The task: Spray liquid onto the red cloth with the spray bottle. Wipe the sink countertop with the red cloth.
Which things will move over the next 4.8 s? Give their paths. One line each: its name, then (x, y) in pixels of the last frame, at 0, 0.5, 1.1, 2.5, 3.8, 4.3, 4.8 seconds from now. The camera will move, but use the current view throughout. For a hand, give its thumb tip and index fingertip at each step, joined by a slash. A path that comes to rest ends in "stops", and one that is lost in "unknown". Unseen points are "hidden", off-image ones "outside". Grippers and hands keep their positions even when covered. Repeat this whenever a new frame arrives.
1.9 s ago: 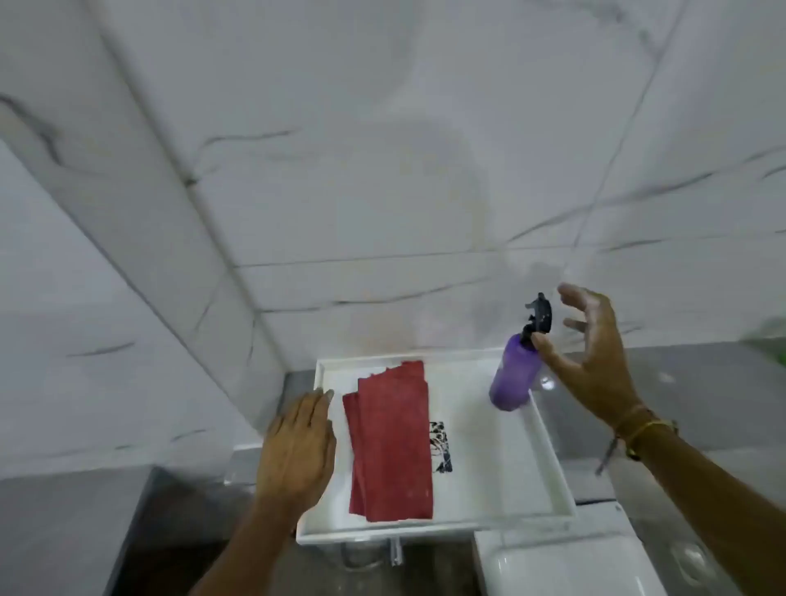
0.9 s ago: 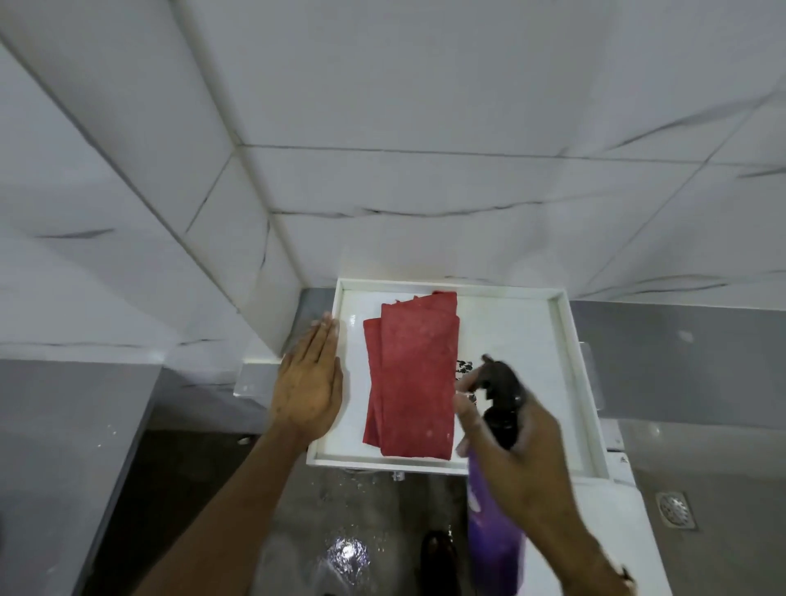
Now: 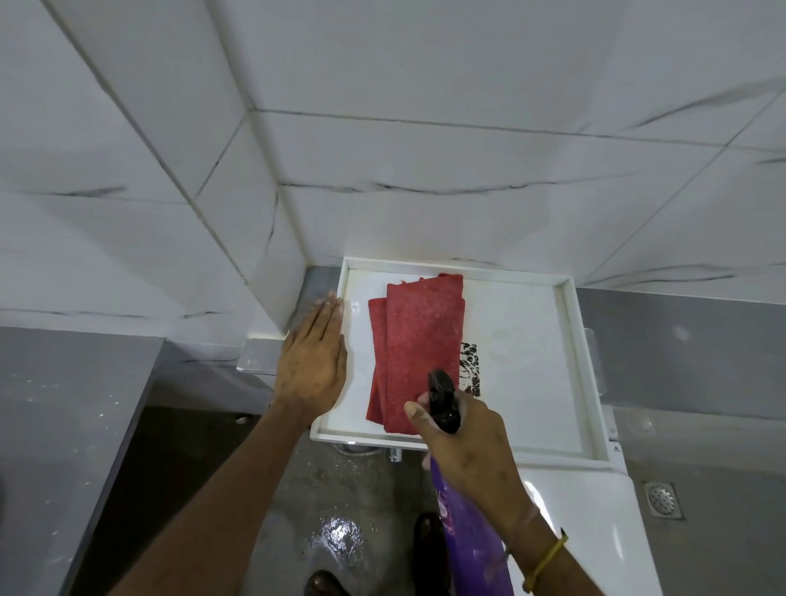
purple spray bottle: (464, 510) (475, 492) (464, 532) (552, 316) (549, 319) (549, 319) hidden
red cloth: (416, 351) (416, 351) (416, 351) (416, 351) (426, 404) (224, 495) (34, 365)
left hand: (346, 339)/(335, 299) (345, 339)/(335, 301) (344, 339)/(335, 301) (405, 364)/(401, 337) (452, 358)/(427, 344) (86, 518)/(97, 525) outside
right hand: (408, 398)/(423, 414) (423, 372)/(437, 394) (415, 425)/(431, 449) (568, 250)/(602, 231) (463, 351)/(412, 353) (219, 420)/(197, 440) outside

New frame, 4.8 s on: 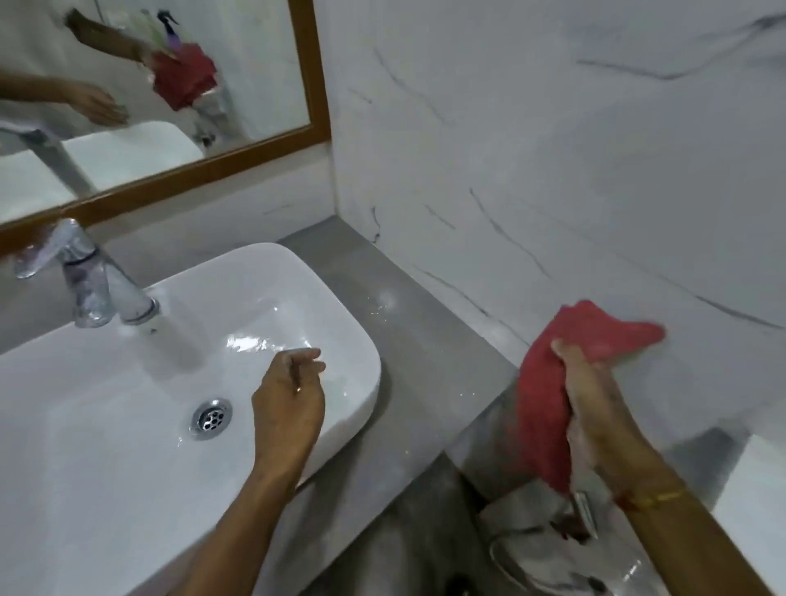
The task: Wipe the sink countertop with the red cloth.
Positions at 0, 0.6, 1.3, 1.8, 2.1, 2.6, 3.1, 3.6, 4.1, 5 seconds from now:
red cloth: (565, 375) (404, 292) (389, 318) (431, 408) (468, 361) (386, 415) (349, 477) outside outside outside
left hand: (303, 365)/(319, 351) (357, 298)/(317, 271) (354, 289)/(318, 268) (350, 299)/(316, 276) (353, 293)/(319, 271) (400, 431)/(405, 405) (377, 478)/(359, 446) outside outside outside
right hand: (550, 337)/(539, 334) (372, 305)/(371, 279) (345, 327)/(342, 302) (380, 431)/(375, 388) (443, 377)/(445, 345) (444, 379)/(448, 350) (311, 396)/(308, 379) (175, 535)/(182, 492) outside outside

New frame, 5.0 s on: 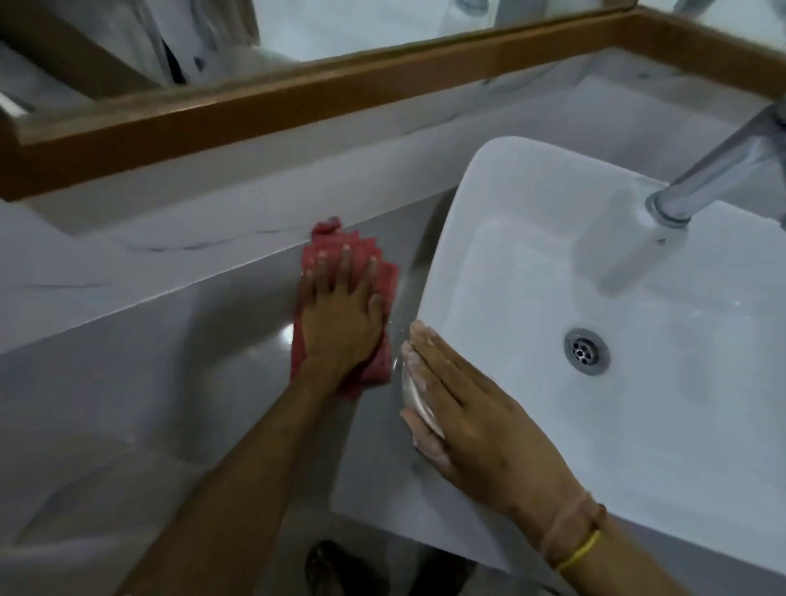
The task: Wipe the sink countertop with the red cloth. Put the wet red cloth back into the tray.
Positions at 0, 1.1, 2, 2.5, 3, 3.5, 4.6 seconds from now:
red cloth: (344, 307) (348, 326) (311, 331) (351, 378) (342, 384) (415, 535) outside
left hand: (377, 299)/(371, 259) (382, 323)/(383, 280) (337, 326)/(340, 287) (337, 360)/(311, 313) (345, 344)/(326, 354) (431, 584)/(441, 496) outside
right hand: (410, 412)/(414, 352) (409, 408)/(414, 348) (404, 414)/(409, 351) (407, 401)/(407, 346) (335, 518)/(365, 487) (365, 590)/(405, 521) outside

